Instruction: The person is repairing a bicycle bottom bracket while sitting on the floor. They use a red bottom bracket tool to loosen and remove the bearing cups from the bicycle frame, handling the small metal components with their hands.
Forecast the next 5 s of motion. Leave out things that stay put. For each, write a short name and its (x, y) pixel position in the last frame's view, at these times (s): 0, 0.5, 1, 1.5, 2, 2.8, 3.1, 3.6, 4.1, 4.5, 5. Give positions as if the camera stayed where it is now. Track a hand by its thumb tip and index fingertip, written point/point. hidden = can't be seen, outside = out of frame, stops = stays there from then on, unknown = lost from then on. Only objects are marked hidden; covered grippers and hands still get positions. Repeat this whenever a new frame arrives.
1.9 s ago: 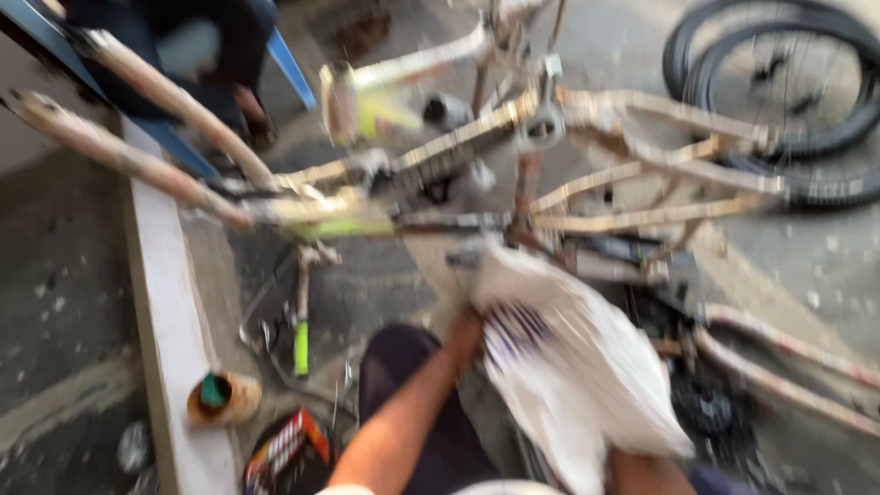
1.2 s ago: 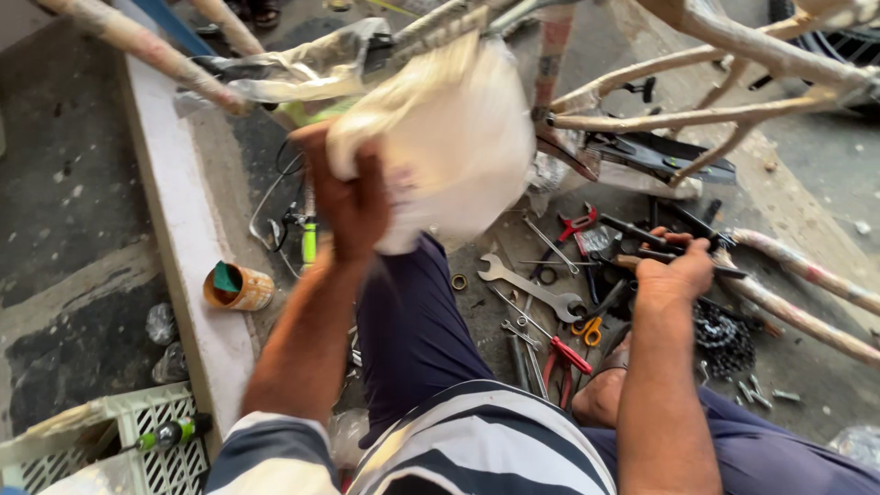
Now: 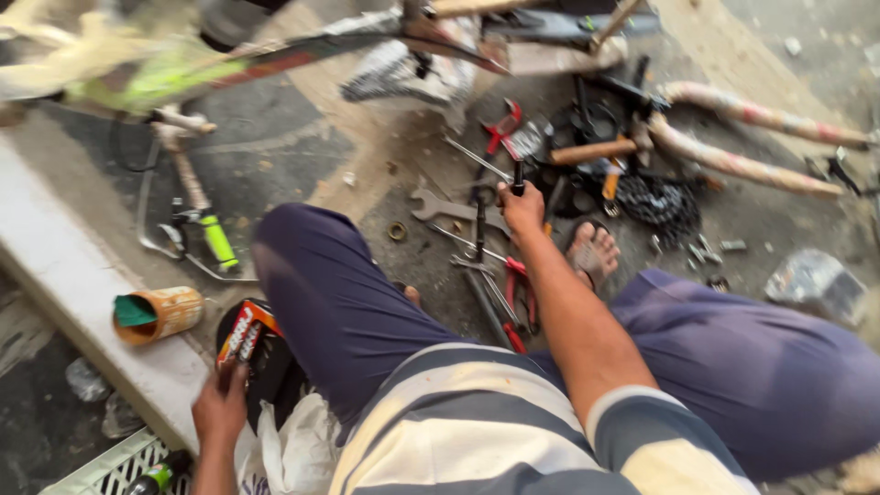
dark steel bottom bracket spindle: (518, 186) (387, 221) (396, 217) (398, 229) (405, 231) (400, 234) (416, 234) (403, 235) (407, 242) (428, 243) (416, 242)
left hand: (240, 366)/(230, 363) (347, 208)/(344, 177) (333, 236)/(340, 214) (342, 268)/(350, 225) (352, 264)/(358, 234) (349, 279)/(350, 241) (363, 288)/(367, 244) (347, 282)/(354, 241) (347, 291)/(359, 246) (355, 306)/(370, 250) (347, 302)/(365, 249)
right hand: (498, 188)/(503, 192) (404, 243)/(382, 201) (440, 224)/(422, 194) (455, 230)/(434, 199) (456, 238)/(435, 206) (458, 232)/(436, 204) (472, 227)/(449, 201) (462, 231)/(438, 204) (467, 237)/(442, 209) (489, 232)/(464, 204) (481, 238)/(455, 206)

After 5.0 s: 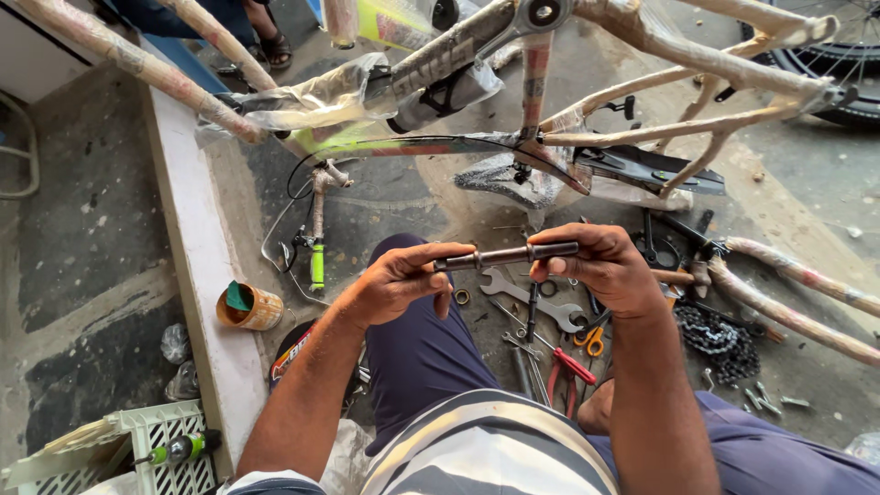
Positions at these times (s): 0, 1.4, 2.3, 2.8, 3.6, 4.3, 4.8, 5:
dark steel bottom bracket spindle: (505, 256) (551, 242) outside outside outside (549, 15) (562, 72) (562, 72)
wrapped grey bicycle frame with fork: (440, 58) (440, 58) (448, 6) (432, 15) (427, 38) (422, 32) (441, 45) (449, 51)
left hand: (445, 282)/(468, 252) (505, 224)/(526, 216) (529, 5)/(519, 30) (528, 7)/(514, 35) (528, 11)/(515, 43) (530, 14)/(515, 44) unknown
right hand: (552, 266)/(538, 241) (602, 258)/(587, 240) outside outside outside outside (657, 27)/(674, 19) (582, 206)/(590, 195)

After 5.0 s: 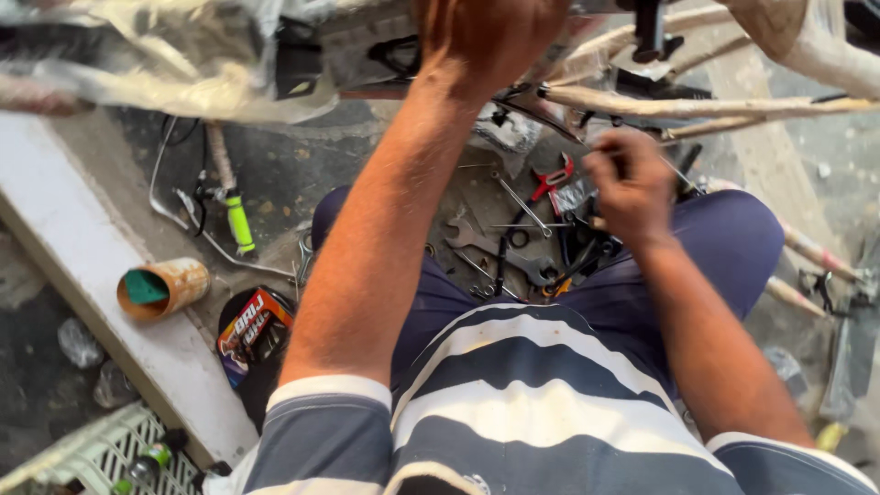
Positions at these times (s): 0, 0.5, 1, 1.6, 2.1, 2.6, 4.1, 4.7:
bearing cup with ball bearings: hidden hidden hidden hidden (809, 235) outside outside outside
wrapped grey bicycle frame with fork: (426, 27) (432, 46) outside outside outside (409, 8) outside outside
right hand: (598, 159)/(610, 145) (556, 282)/(572, 274) (612, 266)/(626, 262) (635, 272)/(663, 275) (860, 240)/(848, 227) outside outside outside

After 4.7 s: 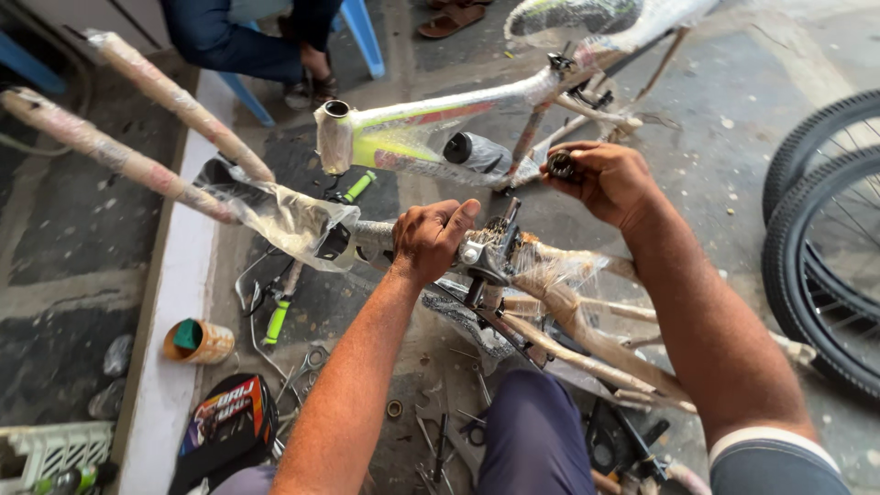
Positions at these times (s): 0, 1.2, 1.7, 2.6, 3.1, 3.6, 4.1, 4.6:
bearing cup with ball bearings: (562, 166) (398, 435) (413, 441) (425, 445) (423, 447) (423, 452) (438, 454) (565, 256)
wrapped grey bicycle frame with fork: (399, 241) (358, 306) (358, 306) (358, 306) (358, 306) (358, 306) (358, 306) (403, 252)
left hand: (473, 202)/(463, 231) (392, 454)/(391, 415) (414, 454)/(420, 424) (423, 457)/(429, 426) (422, 461)/(428, 430) (418, 473)/(425, 439) (401, 483)/(416, 423) (442, 197)/(452, 208)
right hand: (581, 151)/(556, 151) (427, 427)/(414, 416) (450, 467)/(449, 456) (442, 454)/(440, 440) (435, 455)/(438, 442) (444, 452)/(442, 436) (458, 463)/(449, 433) (594, 260)/(569, 234)

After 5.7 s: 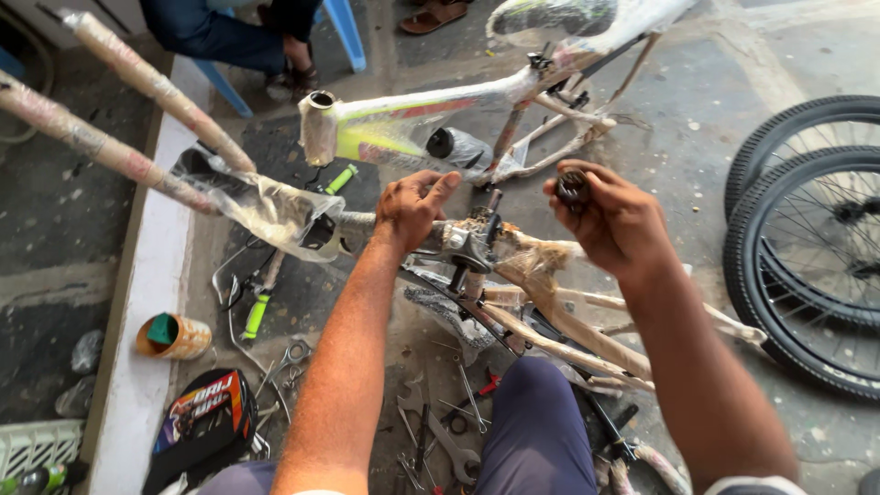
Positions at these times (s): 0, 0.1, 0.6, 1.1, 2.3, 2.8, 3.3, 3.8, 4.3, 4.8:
bearing cup with ball bearings: (572, 187) (589, 226) (451, 403) (411, 434) (402, 445) (402, 449) (401, 450) (399, 448) (403, 464) (460, 407)
wrapped grey bicycle frame with fork: (392, 231) (389, 230) (368, 271) stops
left hand: (455, 173)/(448, 183) (454, 174)/(447, 183) (415, 401)/(403, 368) (395, 457)/(399, 420) (402, 461)/(405, 425) (404, 463)/(408, 427) (401, 467)/(406, 431) (397, 467)/(401, 430) (391, 494)/(401, 452) (351, 338)/(357, 309)
right hand: (593, 177)/(566, 169) (613, 219)/(582, 204) (472, 398)/(451, 382) (428, 452)/(425, 447) (419, 459)/(415, 446) (415, 462)/(416, 445) (411, 449)/(417, 442) (411, 451)/(416, 441) (431, 456)/(418, 438) (493, 408)/(473, 382)

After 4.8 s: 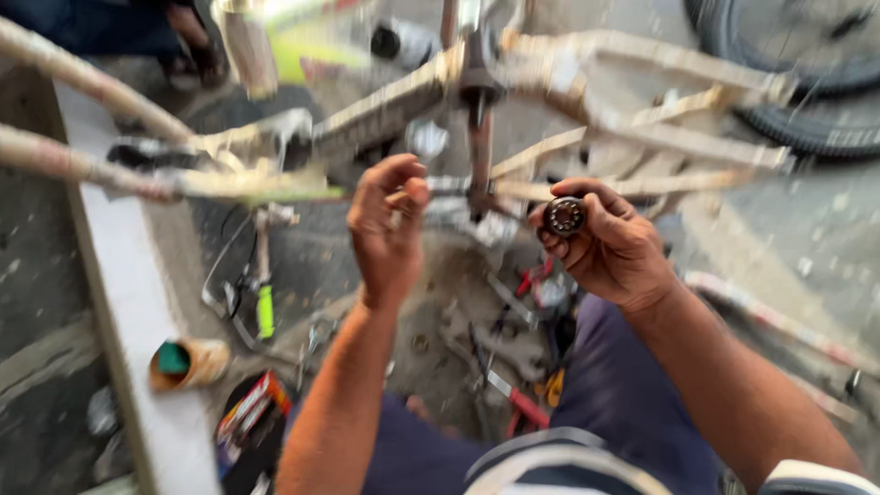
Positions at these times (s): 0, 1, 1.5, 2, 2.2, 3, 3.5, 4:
bearing cup with ball bearings: (562, 216) (521, 1) (516, 3) (514, 24) (512, 21) (512, 30) (510, 36) (513, 21)
wrapped grey bicycle frame with fork: (385, 113) (406, 135) (403, 137) stops
left hand: (426, 187)/(414, 163) outside/(450, 23) outside/(451, 26) outside/(448, 26) stops
right hand: (599, 196)/(566, 185) outside outside (520, 6)/(495, 16) (523, 5)/(497, 14) (515, 10)/(495, 30) (503, 11)/(497, 36) outside/(502, 23)

